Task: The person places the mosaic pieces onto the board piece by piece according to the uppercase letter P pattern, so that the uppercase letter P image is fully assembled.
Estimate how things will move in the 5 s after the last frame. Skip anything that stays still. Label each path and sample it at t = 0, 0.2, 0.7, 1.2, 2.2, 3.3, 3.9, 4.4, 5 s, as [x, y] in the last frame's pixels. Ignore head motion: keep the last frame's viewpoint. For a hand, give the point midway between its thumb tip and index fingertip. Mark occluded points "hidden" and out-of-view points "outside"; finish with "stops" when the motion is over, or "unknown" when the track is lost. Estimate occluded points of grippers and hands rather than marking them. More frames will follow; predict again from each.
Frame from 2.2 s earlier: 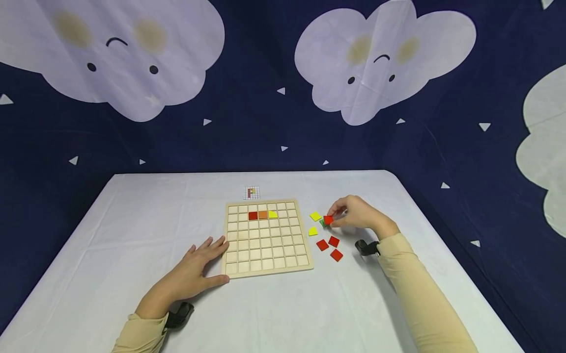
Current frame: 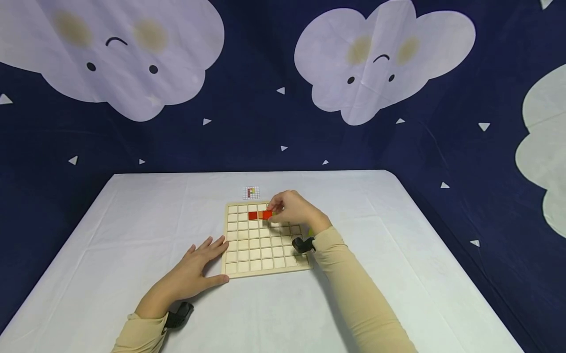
red square tile: [267, 215] [263, 219] [255, 223] stops
right hand: [270, 218] [264, 222] [257, 225] [255, 226] [261, 222] [305, 212] [329, 227] [336, 239] [337, 241]

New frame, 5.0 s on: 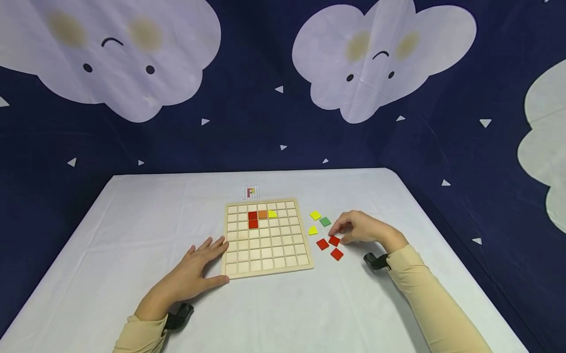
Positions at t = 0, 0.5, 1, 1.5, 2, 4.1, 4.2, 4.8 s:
red square tile: [334, 240] [333, 240] [331, 238] [325, 227] [302, 221] [253, 232] stops
right hand: [338, 241] [338, 240] [337, 240] [332, 231] [309, 222] [259, 234] stops

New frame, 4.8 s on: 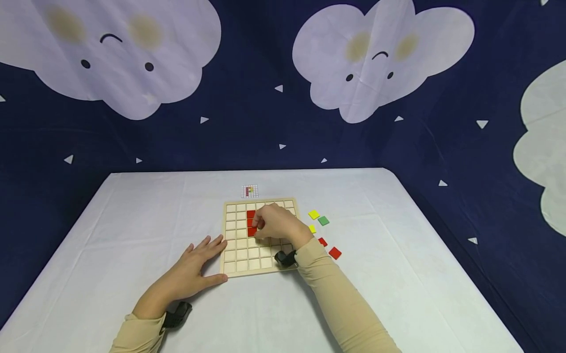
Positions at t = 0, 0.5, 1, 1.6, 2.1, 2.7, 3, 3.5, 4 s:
right hand: [257, 233] [258, 234] [257, 234] [270, 227] [296, 230] [321, 240] [324, 242] stops

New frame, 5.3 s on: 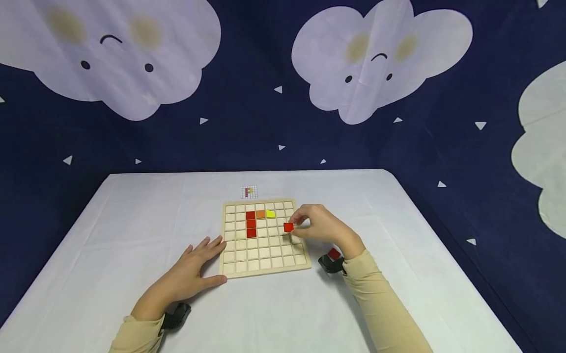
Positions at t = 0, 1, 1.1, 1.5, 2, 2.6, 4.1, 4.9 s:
red square tile: [288, 227] [260, 236] [258, 237] [254, 241] stops
right hand: [292, 229] [264, 239] [262, 240] [257, 243] [256, 245] [254, 245] [302, 236] [338, 250]

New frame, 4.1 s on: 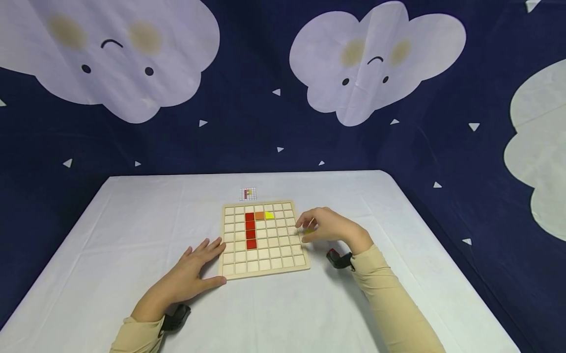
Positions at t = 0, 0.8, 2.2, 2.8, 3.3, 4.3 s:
red square tile: [332, 254] [332, 254] [333, 254] [329, 250] [310, 240] [261, 248]
right hand: [301, 237] [336, 250] [335, 257] [331, 253] [311, 244] [262, 251]

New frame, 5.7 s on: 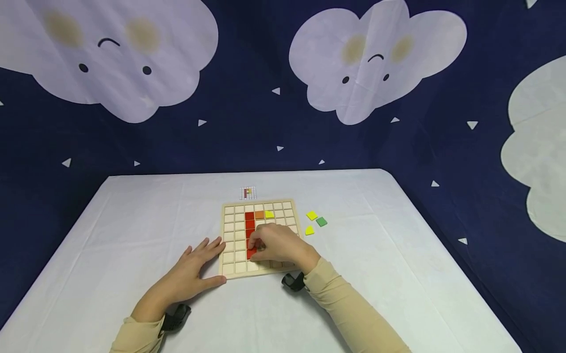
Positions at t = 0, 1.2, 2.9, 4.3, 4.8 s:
green square tile: [321, 222] hidden [322, 223] [292, 218] [273, 225]
right hand: [252, 256] [313, 219] [324, 224] [294, 220] [275, 228]

